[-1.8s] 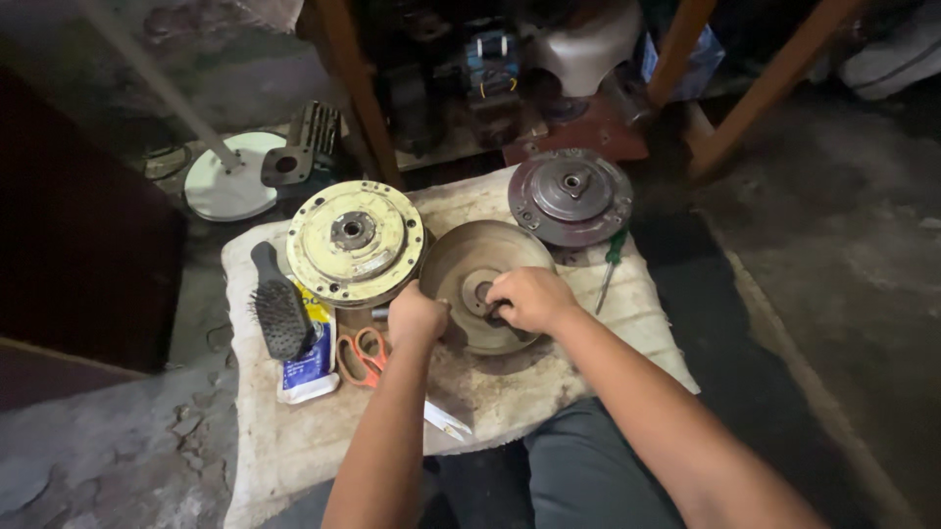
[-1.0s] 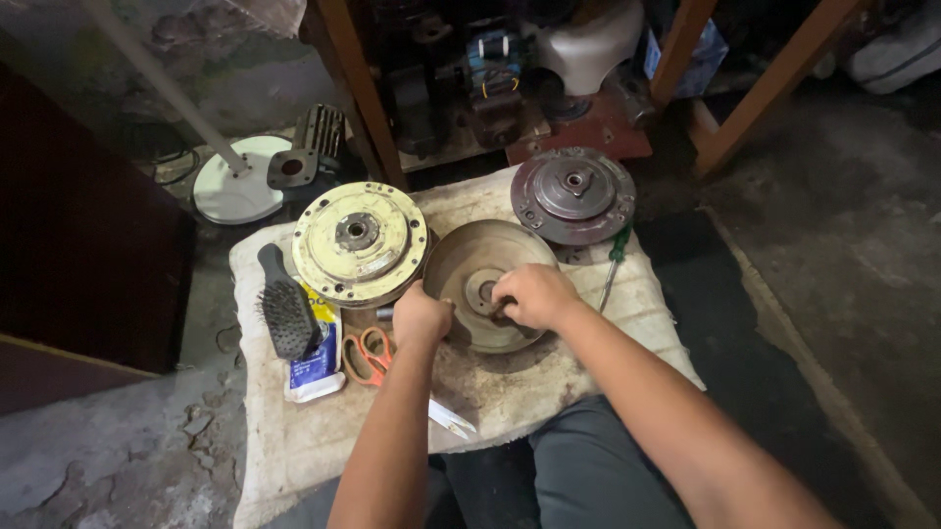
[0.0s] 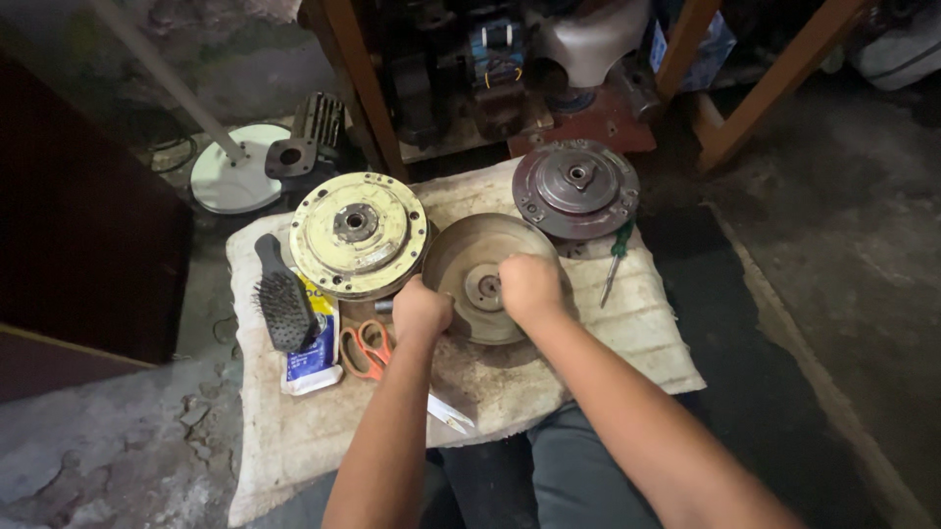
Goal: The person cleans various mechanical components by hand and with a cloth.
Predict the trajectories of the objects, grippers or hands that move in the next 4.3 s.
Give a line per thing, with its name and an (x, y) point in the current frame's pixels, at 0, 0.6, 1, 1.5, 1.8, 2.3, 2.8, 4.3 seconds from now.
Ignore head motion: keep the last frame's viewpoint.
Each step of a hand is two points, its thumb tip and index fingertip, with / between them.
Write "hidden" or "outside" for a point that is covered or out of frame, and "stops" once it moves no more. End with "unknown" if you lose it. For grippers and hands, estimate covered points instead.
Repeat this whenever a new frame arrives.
small dark piece of sandpaper: (501, 288) (500, 289) (462, 296) (496, 298) (465, 289) (476, 304) (468, 264) (473, 309)
right hand: (512, 273)/(510, 278) (510, 293)/(507, 287) (475, 294)/(471, 294) (507, 301)/(500, 292) (475, 286)/(469, 284) (480, 308)/(477, 298) (469, 267)/(474, 258) (482, 334)/(471, 312)

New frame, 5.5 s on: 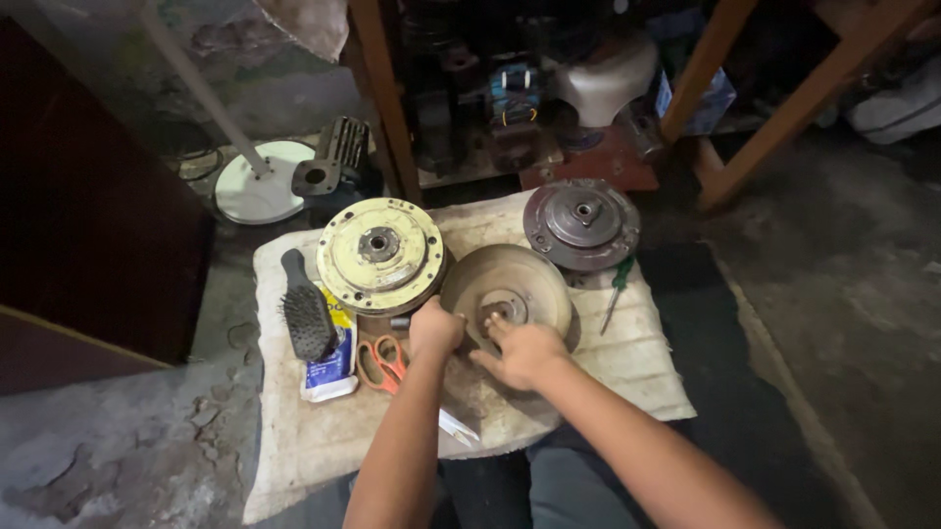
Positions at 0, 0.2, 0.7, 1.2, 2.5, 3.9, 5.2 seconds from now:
small dark piece of sandpaper: (494, 314) (491, 311) (500, 320) (502, 332) (517, 317) (520, 287) (516, 306)
right hand: (473, 356)/(488, 319) (474, 358)/(484, 318) (489, 368)/(494, 332) (507, 367)/(506, 341) (525, 352)/(520, 325) (510, 327)/(521, 293) (513, 323)/(515, 297)

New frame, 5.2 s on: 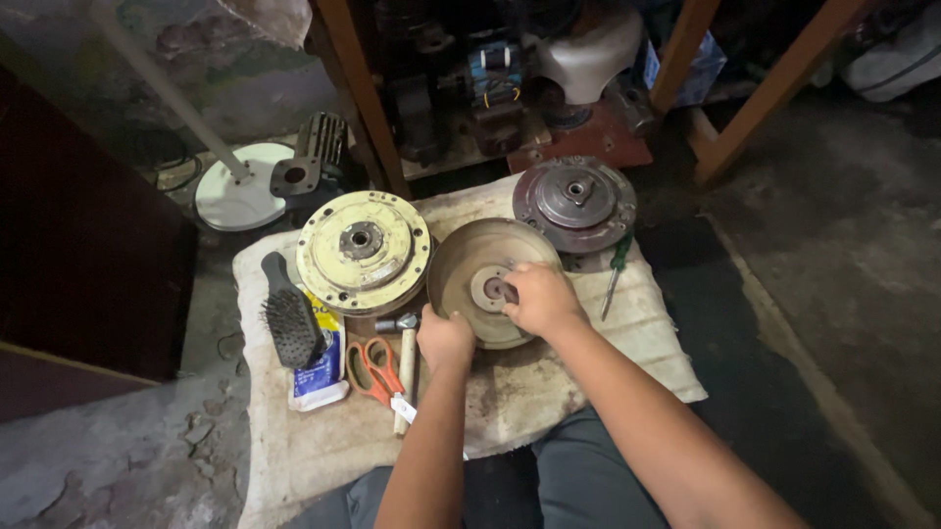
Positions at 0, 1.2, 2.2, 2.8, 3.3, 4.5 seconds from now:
small dark piece of sandpaper: (509, 292) (507, 282) (505, 286) (507, 275) (503, 278) (469, 306)
right hand: (507, 310)/(508, 283) (507, 283)/(506, 269) (502, 295)/(503, 283) (503, 275)/(501, 265) (506, 278)/(502, 269) (469, 304)/(469, 298)

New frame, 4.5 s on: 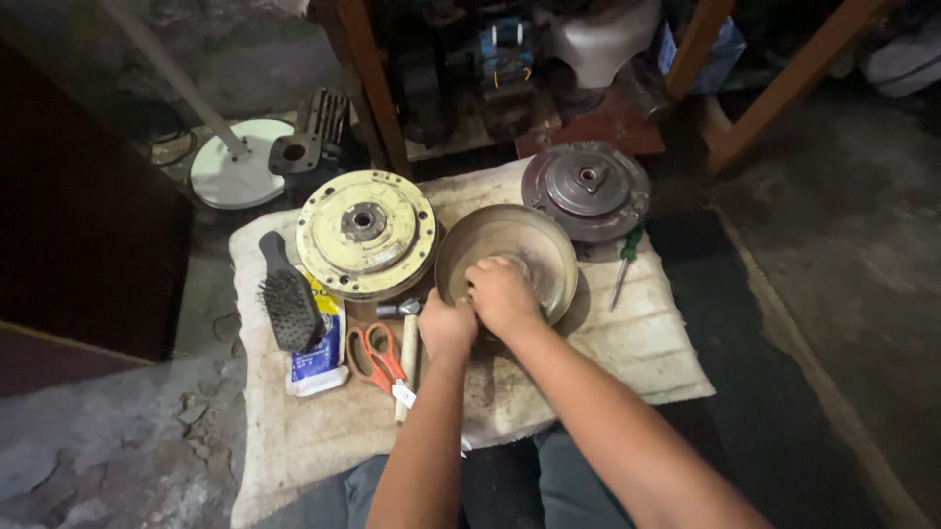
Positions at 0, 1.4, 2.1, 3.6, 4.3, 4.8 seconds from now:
small dark piece of sandpaper: (472, 291) (497, 271) (505, 260) (516, 268) (514, 258) (472, 285)
right hand: (472, 289)/(473, 282) (512, 278)/(493, 264) (508, 265)/(497, 245) (520, 270)/(511, 258) (524, 258)/(512, 248) (473, 279)/(464, 280)

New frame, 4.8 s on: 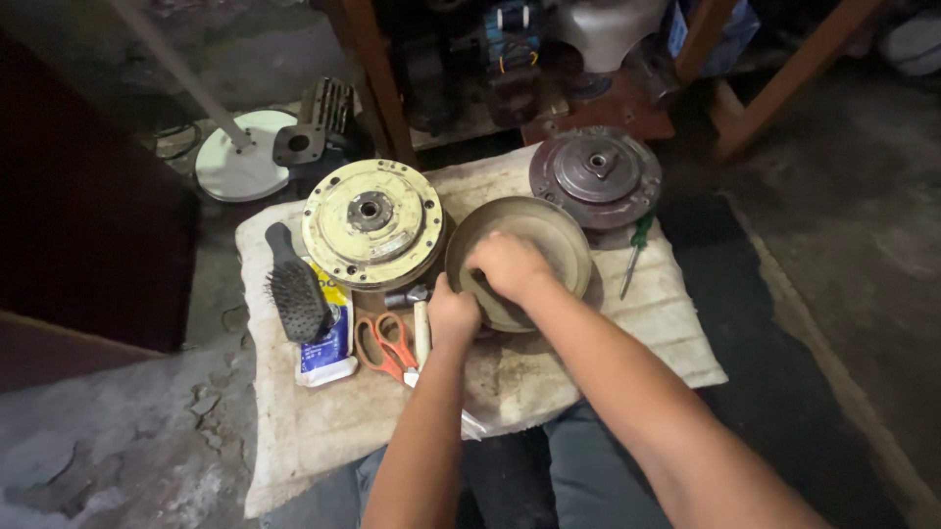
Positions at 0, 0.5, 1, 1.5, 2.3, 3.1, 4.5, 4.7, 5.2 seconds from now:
small dark piece of sandpaper: (479, 275) (510, 258) (502, 277) (507, 277) (522, 265) stops
left hand: (461, 291)/(452, 270) (459, 291)/(452, 272) (460, 291)/(456, 273) (459, 293)/(456, 274) (459, 295)/(455, 278) (470, 295)/(436, 264) stops
right hand: (481, 268)/(472, 269) (516, 255)/(499, 250) (515, 267)/(495, 267) (518, 270)/(505, 268) (532, 267)/(523, 262) (530, 263)/(520, 253) stops

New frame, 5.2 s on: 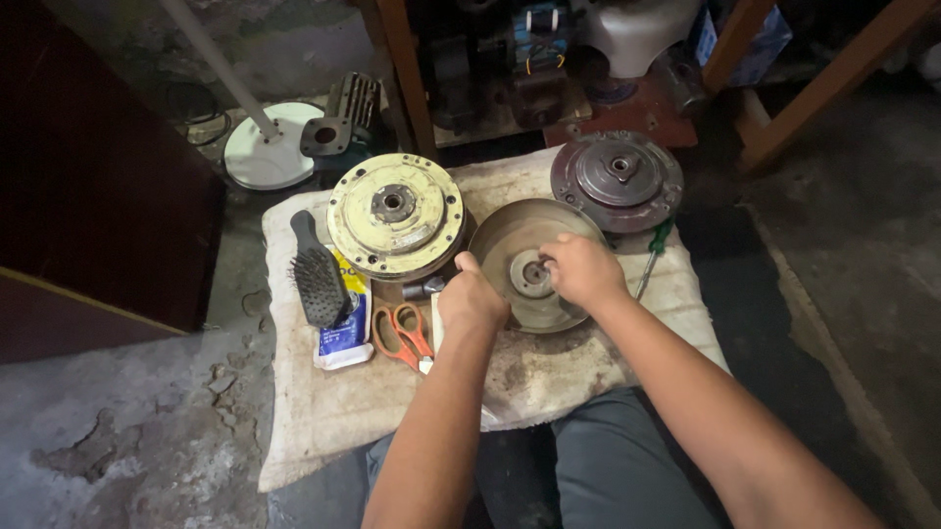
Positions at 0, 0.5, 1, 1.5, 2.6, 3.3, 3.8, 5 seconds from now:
right hand: (550, 267)/(541, 254) (549, 272)/(544, 265) (539, 287)/(538, 276) (537, 286)/(537, 274) (539, 280)/(543, 273) (538, 251)/(542, 240) (541, 269)/(541, 255) (542, 276)/(542, 265)

